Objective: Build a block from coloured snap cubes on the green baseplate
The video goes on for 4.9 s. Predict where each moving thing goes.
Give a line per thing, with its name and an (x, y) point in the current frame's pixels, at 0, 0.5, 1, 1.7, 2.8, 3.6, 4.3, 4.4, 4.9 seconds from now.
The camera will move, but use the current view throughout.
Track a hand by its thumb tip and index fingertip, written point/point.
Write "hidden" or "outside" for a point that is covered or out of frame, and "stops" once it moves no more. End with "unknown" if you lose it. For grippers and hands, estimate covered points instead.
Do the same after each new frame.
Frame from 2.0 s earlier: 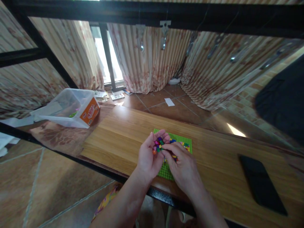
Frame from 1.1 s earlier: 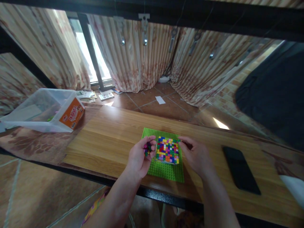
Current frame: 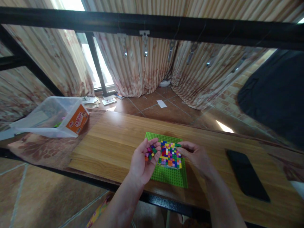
handful of coloured snap cubes: (151, 153) (155, 153) (154, 152) (150, 154) (150, 153) (156, 155) (148, 153) stops
green snap cube: hidden (160, 148) (161, 148) (176, 146) (175, 144) hidden hidden hidden hidden
left hand: (148, 140)/(156, 141) (147, 136)/(161, 137) (146, 137)/(158, 138) (151, 143)/(156, 142) (149, 140)/(157, 141) (148, 137)/(163, 139) (146, 139)/(154, 140) stops
right hand: (177, 149)/(176, 146) (165, 150)/(163, 148) (166, 148)/(163, 149) (177, 147)/(176, 149) (174, 146)/(172, 143) (162, 150)/(157, 146) (180, 146)/(178, 145) (179, 146)/(178, 145) (178, 147)/(177, 146)

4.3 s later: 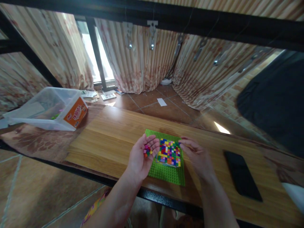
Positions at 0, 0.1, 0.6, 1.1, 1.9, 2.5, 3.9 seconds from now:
yellow snap cube: hidden hidden hidden hidden (157, 152) (161, 149) (179, 149)
left hand: (146, 136)/(154, 137) (147, 136)/(154, 137) (147, 137)/(154, 138) (148, 137)/(154, 138) (144, 131)/(159, 134) (142, 131)/(158, 133) (154, 142)/(155, 142)
right hand: (180, 144)/(178, 143) (179, 145)/(177, 144) (178, 146)/(177, 145) (177, 146)/(176, 142) (163, 150)/(158, 149) (163, 151)/(159, 151) (181, 148)/(180, 151)

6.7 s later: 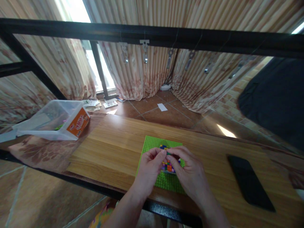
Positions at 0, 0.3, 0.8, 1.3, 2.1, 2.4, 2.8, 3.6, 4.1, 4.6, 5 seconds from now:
green snap cube: (168, 153) (167, 155) (188, 148) (177, 152) (178, 150) (178, 150) hidden hidden hidden hidden hidden
left hand: (167, 149)/(166, 159) (168, 151)/(164, 160) (161, 150)/(157, 155) (162, 151)/(159, 155) (162, 151)/(159, 155) (163, 152)/(160, 156) (165, 152)/(162, 156) (169, 155)/(166, 162) (161, 151)/(163, 154) stops
right hand: (168, 156)/(164, 154) (168, 157)/(165, 157) (190, 150)/(186, 148) (178, 153)/(177, 156) (176, 153)/(176, 149) (176, 153)/(175, 149) (188, 147)/(185, 146) (169, 156)/(167, 155) (180, 152)/(179, 153) (176, 153)/(177, 153) (174, 154)/(178, 151)

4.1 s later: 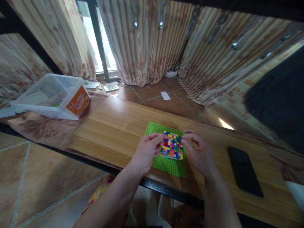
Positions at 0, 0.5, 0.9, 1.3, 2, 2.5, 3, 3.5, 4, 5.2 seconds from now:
handful of coloured snap cubes: hidden hidden hidden (156, 143) (162, 143) (161, 146) (156, 143) hidden hidden hidden
left hand: (166, 136)/(167, 139) (168, 137)/(167, 140) (167, 137)/(167, 140) (160, 131)/(165, 135) (159, 127)/(170, 133) (158, 127)/(170, 133) (156, 129)/(164, 133) (168, 138)/(168, 140) (169, 138)/(168, 141) (163, 137)/(164, 134)
right hand: (184, 139)/(182, 140) (179, 140)/(180, 140) (177, 140)/(181, 138) (181, 139)/(183, 137) (166, 143)/(162, 141) (165, 145)/(160, 142) (180, 138)/(177, 136) (177, 140)/(173, 140) (178, 140)/(176, 138) (180, 136)/(176, 133)

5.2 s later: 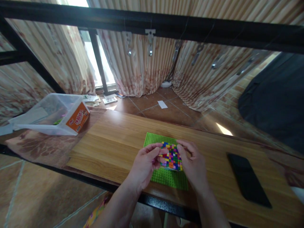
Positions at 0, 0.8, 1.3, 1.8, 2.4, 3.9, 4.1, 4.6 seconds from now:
left hand: (161, 149)/(162, 146) (164, 150)/(164, 147) (173, 155)/(175, 154) (173, 156)/(177, 154) (170, 151)/(174, 152) (163, 147)/(164, 150) (168, 149)/(170, 155) (168, 148)/(172, 156)
right hand: (178, 147)/(174, 144) (178, 149)/(177, 148) (175, 150)/(175, 149) (173, 145)/(171, 144) (172, 146)/(170, 144) (174, 149)/(172, 149) (171, 150)/(170, 150) (174, 147)/(173, 147)

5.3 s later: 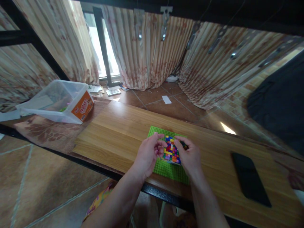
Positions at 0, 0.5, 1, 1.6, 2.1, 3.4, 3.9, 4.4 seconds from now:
left hand: (158, 132)/(165, 136) (150, 128)/(164, 132) (153, 129)/(166, 130) (155, 129)/(167, 130) (163, 134)/(168, 139) (170, 142)/(176, 146) stops
right hand: (175, 140)/(173, 138) (174, 144)/(171, 139) (162, 146)/(159, 147) (163, 147)/(160, 146) (178, 142)/(176, 142) (175, 142)/(174, 139) stops

